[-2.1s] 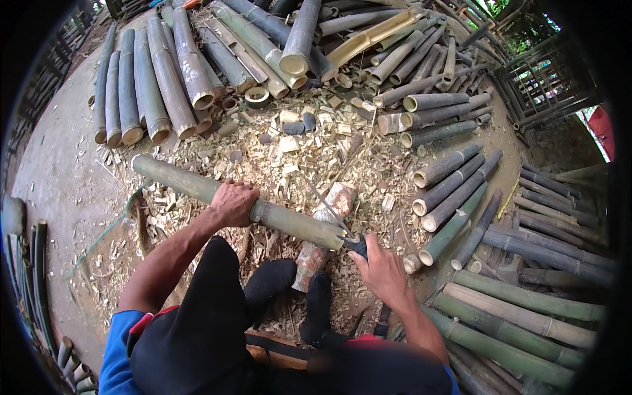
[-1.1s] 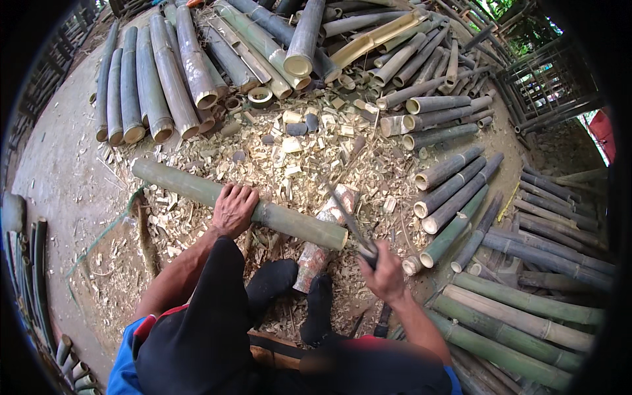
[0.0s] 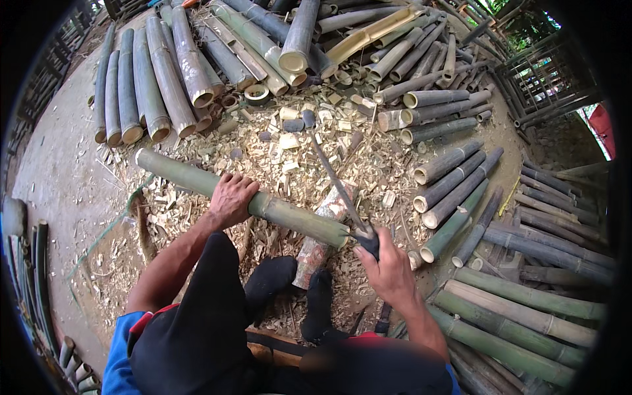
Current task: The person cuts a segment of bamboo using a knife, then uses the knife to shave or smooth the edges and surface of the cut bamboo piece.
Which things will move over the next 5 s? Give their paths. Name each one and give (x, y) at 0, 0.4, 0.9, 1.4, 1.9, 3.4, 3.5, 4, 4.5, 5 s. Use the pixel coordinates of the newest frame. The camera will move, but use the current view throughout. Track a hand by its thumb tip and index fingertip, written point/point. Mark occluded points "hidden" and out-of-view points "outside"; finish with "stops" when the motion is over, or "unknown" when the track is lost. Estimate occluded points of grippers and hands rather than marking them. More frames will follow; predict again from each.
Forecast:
olive-green bamboo segment: (242, 198) (242, 200) (244, 201) (243, 200) (242, 174) (316, 107) (337, 113) (355, 142) (337, 120) (325, 122)
long knife with black handle: (348, 202) (348, 211) (355, 202) (382, 223) (387, 237) (454, 154) (402, 185) (413, 190) (497, 174) (392, 174)
left hand: (253, 208)/(253, 192) (250, 201)/(253, 189) (246, 203)/(252, 188) (221, 196)/(199, 188) (222, 156)/(224, 145) (326, 122)/(286, 77) (345, 129)/(303, 77) (380, 208)/(372, 139) (363, 158)/(324, 90) (341, 155)/(305, 98)
right hand: (357, 249)/(372, 238) (362, 254)/(374, 242) (361, 252)/(375, 241) (374, 257)/(384, 255) (379, 263)/(380, 266) (421, 214)/(428, 199) (400, 214)/(412, 203) (403, 223)/(411, 215) (455, 233)/(458, 218) (385, 222)/(395, 220)

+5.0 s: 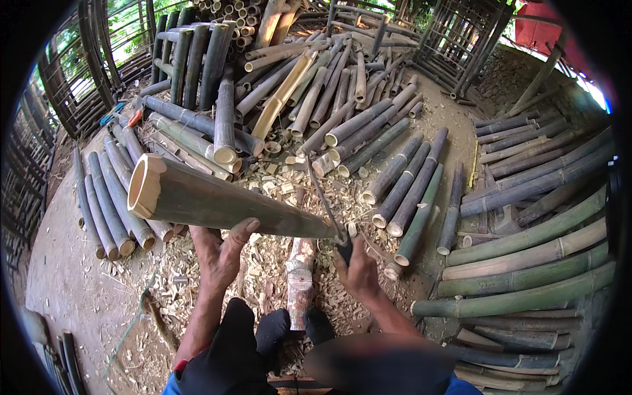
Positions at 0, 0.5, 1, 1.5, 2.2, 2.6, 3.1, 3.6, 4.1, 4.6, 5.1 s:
olive-green bamboo segment: (235, 207) (239, 230) (245, 241) (242, 248) (246, 247) (250, 247) (250, 241) (241, 235) (235, 235) (234, 233) (239, 236)
long knife with black handle: (329, 212) (358, 247) (326, 249) (320, 254) (331, 254) (335, 249) (359, 248) (330, 236) (317, 238) (323, 239) (328, 239)
left hand: (251, 223)/(219, 197) (188, 222)/(181, 203) (218, 252)/(197, 219) (213, 253)/(189, 227) (223, 274)/(197, 224) (218, 286)/(195, 224) (208, 254)/(198, 218) (207, 245)/(192, 215) (184, 235)/(177, 222) (191, 251)/(177, 222) (193, 258)/(178, 218)
right hand: (339, 252)/(350, 246) (357, 271)/(366, 268) (325, 270)/(335, 264) (318, 273)/(329, 262) (331, 269)/(343, 264) (331, 272)/(343, 265) (354, 269)/(362, 267) (325, 259)/(335, 255) (312, 264)/(323, 261) (321, 267)/(331, 263) (323, 266)/(334, 261)

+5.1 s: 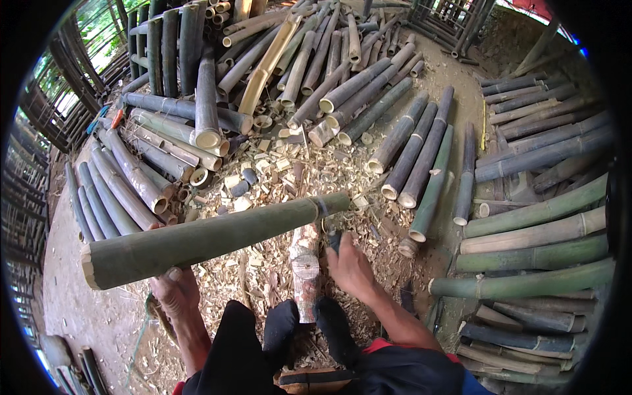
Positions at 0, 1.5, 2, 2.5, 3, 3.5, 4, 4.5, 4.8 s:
olive-green bamboo segment: (217, 234) (227, 250) (245, 232) (262, 218) (323, 183) (381, 136) stops
dark green bamboo segment: (433, 183) (433, 183) (433, 183) (433, 183) (433, 183) (433, 183) (442, 187) (341, 213) (319, 88)
long knife with black handle: (327, 220) (329, 225) (363, 252) (369, 259) stops
left hand: (170, 269)/(152, 223) (169, 299)/(154, 240) (180, 272)/(186, 268) (208, 282)/(196, 261) (282, 239)/(273, 222) (285, 235)/(281, 221) (280, 265)/(277, 248) (322, 222)/(343, 185) (278, 189)/(264, 138)
right hand: (324, 251)/(337, 243) (334, 249)/(346, 241) (357, 263)/(369, 258) (370, 283)/(383, 272) (347, 274)/(353, 259) (417, 219)/(436, 218) (434, 226)/(430, 218) (438, 278)/(395, 270) (384, 266)/(398, 257)

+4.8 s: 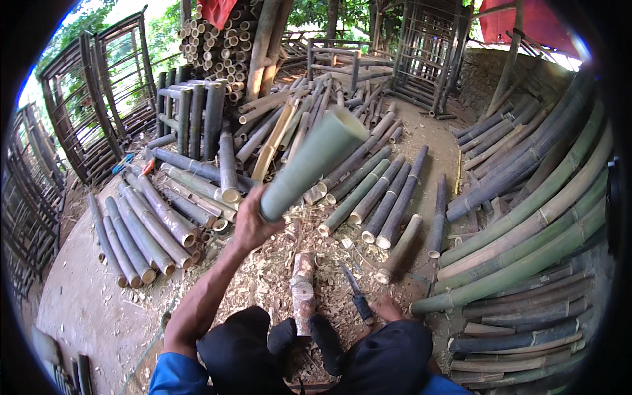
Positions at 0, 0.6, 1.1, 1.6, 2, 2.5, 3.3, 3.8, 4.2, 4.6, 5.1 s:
dark green bamboo segment: (311, 163) (208, 203) (195, 245) (191, 255) (188, 254) (182, 254) (215, 251) (209, 249) (214, 251) (216, 253) (212, 257)
long knife with black handle: (357, 293) (375, 267) (342, 247) (269, 185) (245, 209) (244, 192) (261, 244) (256, 241) (264, 245) (267, 246) (293, 261)
left hand: (288, 221)/(281, 190) (188, 176)/(178, 161) (155, 244)/(136, 209) (166, 270)/(138, 229) (179, 271)/(145, 227) (180, 272)/(145, 227) (178, 260)/(148, 225) (179, 260)/(150, 227) (181, 259)/(151, 227) (183, 261)/(154, 229) (172, 264)/(144, 233)
right hand: (374, 299)/(387, 293) (400, 275)/(391, 285) (369, 290)/(362, 282) (271, 271)/(279, 244) (265, 262)/(276, 249) (263, 257)/(274, 241) (272, 275)/(287, 268) (269, 274)/(287, 266) (279, 268)/(293, 261) (279, 276)/(291, 270) (302, 279)/(314, 270)

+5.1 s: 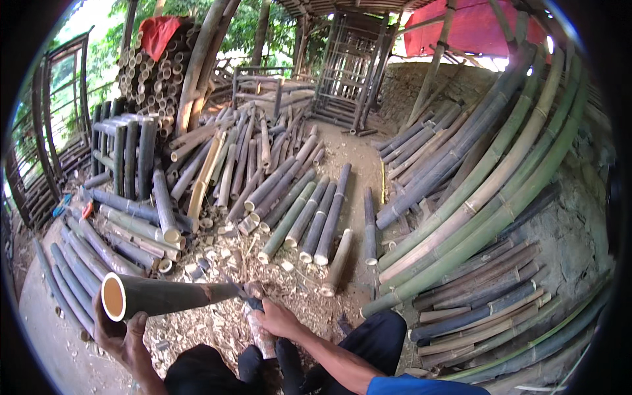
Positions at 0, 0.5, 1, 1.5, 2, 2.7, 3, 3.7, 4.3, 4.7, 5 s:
dark green bamboo segment: (170, 296) (158, 301) (151, 307) (156, 306) (158, 302) (147, 307) (155, 304) (148, 307) (168, 330) (186, 331) (192, 327)
long knife with black handle: (237, 289) (237, 295) (200, 261) (217, 251) (208, 276) (190, 271) (205, 282) (204, 277) (313, 253) (284, 292) (273, 298)
left hand: (136, 309)/(102, 283) (135, 317)/(98, 287) (152, 324)/(105, 294) (166, 324)/(115, 298) (165, 320)/(115, 296) (162, 312)/(112, 310) (161, 304)/(113, 303) (147, 304)/(108, 308) (141, 335)/(147, 335) (160, 327)/(168, 335) (209, 336)/(197, 314)
right hand: (250, 304)/(258, 294) (252, 311)/(258, 308) (224, 308)/(228, 287) (224, 308)/(228, 289) (237, 313)/(242, 299) (216, 307)/(222, 292) (221, 308)/(230, 298) (220, 311)/(225, 297) (333, 279)/(336, 274) (308, 302)/(312, 299) (294, 313)/(294, 301)

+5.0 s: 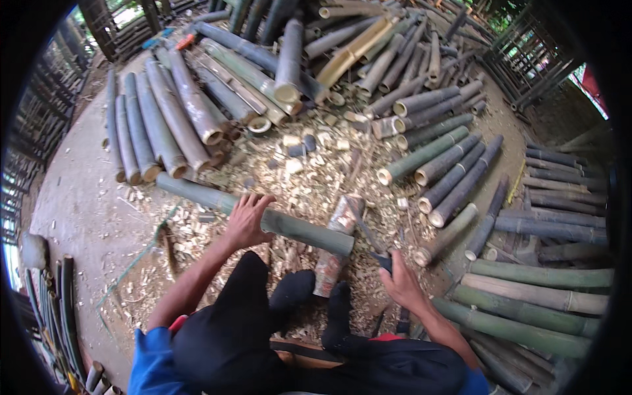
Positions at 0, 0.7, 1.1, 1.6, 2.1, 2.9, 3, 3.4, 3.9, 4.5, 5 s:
long knife with black handle: (370, 237) (346, 224) (341, 219) (356, 229) (358, 236) (353, 238) (349, 235) (346, 227) (346, 220) (366, 246) (356, 237)
left hand: (268, 233)/(270, 202) (262, 232)/(268, 220) (267, 229)/(270, 216) (270, 228)/(272, 216) (272, 226)/(277, 212) stops
right hand: (381, 270)/(390, 255) (359, 260)/(372, 251) (356, 257)/(369, 246) (359, 258)/(373, 247) (367, 256)/(377, 246) (362, 262)/(374, 248) (362, 261)/(374, 249) (365, 259)/(376, 250) (361, 257)/(373, 247) (368, 263)/(377, 255) (369, 261)/(380, 250)

